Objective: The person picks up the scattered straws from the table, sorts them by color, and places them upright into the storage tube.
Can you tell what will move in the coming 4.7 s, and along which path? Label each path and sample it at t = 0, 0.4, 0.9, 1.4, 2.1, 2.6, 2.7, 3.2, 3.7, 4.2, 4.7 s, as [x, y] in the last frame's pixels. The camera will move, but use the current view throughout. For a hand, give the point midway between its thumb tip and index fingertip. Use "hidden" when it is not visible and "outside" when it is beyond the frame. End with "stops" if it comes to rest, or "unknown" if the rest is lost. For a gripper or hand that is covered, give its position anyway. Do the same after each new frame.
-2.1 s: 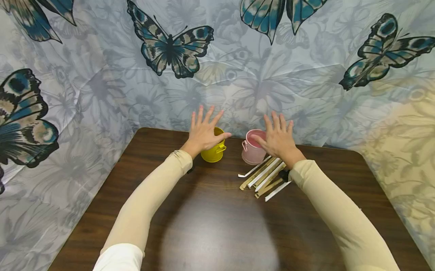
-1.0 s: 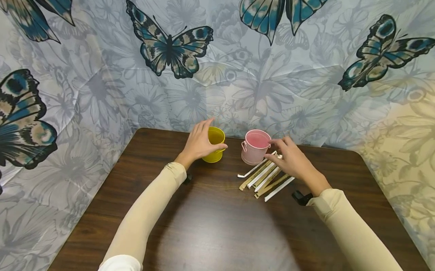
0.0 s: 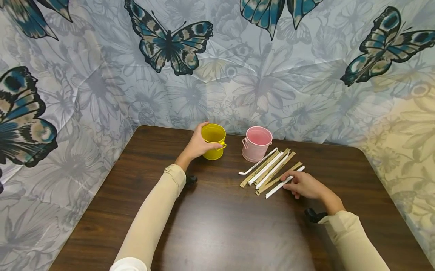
white wrapped straw: [285, 182] [286, 184] [280, 182] [260, 155] [213, 121] [203, 124] [202, 126] [203, 135] stops
right hand: [289, 185] [290, 187] [287, 184] [265, 158] [218, 121] [209, 125] [210, 127] [221, 132] [250, 152] [270, 169] [276, 171]

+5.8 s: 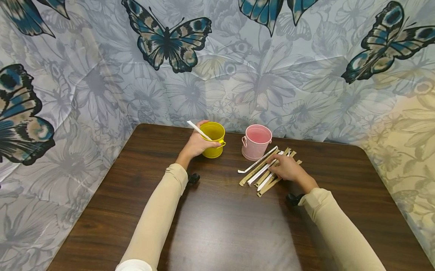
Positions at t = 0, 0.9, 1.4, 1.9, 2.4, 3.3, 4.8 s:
wide white wrapped straw: [264, 169] [266, 174] [257, 173] [245, 151] [223, 120] [206, 120] [201, 130]
right hand: [275, 167] [273, 174] [265, 173] [253, 153] [231, 123] [216, 121] [279, 179]

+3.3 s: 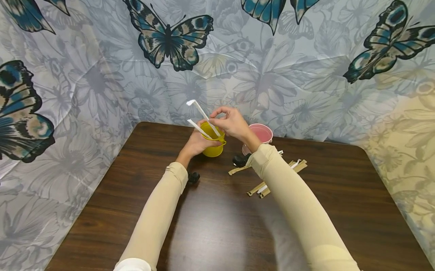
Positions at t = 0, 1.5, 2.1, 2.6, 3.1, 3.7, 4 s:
wide white wrapped straw: [207, 119] [202, 129] stops
white wrapped straw: [264, 188] [264, 188] [280, 176] [276, 177] [265, 166] [235, 126] [217, 111]
right hand: [217, 120] [280, 179] [281, 179] [278, 180] [267, 167] [239, 126] [223, 111]

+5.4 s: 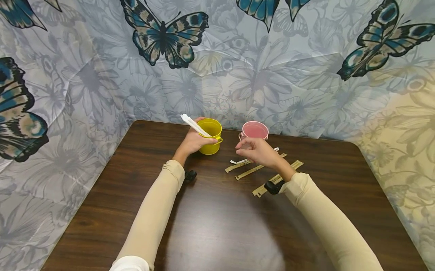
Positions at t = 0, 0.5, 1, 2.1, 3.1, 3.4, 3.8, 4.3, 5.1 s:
white wrapped straw with bent tip: [242, 161] [253, 158] [257, 160] [244, 154] [208, 107] [206, 113] [197, 127] stops
left hand: [217, 128] [216, 129] [217, 129] [217, 129] [217, 128] [218, 128] [217, 127] [211, 131] [244, 148]
right hand: [242, 151] [251, 161] [257, 164] [247, 156] [211, 104] [209, 111] [214, 115] [237, 144] [264, 167]

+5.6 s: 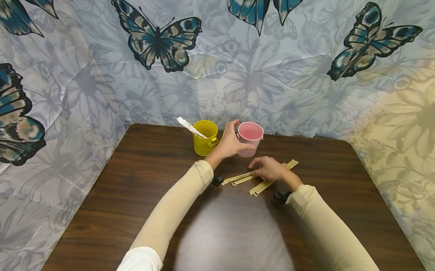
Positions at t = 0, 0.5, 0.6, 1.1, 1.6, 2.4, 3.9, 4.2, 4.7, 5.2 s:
brown paper-wrapped straw: [248, 175] [249, 174] [250, 175] [258, 173] [258, 155] [248, 114] [240, 124] stops
brown paper-wrapped straw: [251, 178] [251, 178] [251, 178] [251, 178] [251, 178] [251, 178] [251, 178] [260, 173] [260, 175] [260, 165]
left hand: [253, 132] [255, 131] [255, 130] [257, 131] [257, 133] [264, 136] [259, 135] stops
right hand: [257, 172] [258, 176] [258, 177] [263, 176] [264, 158] [255, 118] [264, 175] [265, 178] [264, 180] [264, 168]

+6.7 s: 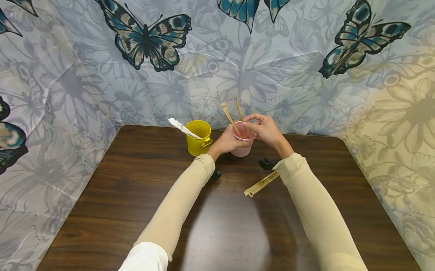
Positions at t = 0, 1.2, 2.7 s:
brown paper-wrapped straw: [243, 120] [231, 126] [231, 126]
right hand: [249, 123] [270, 174] [268, 175]

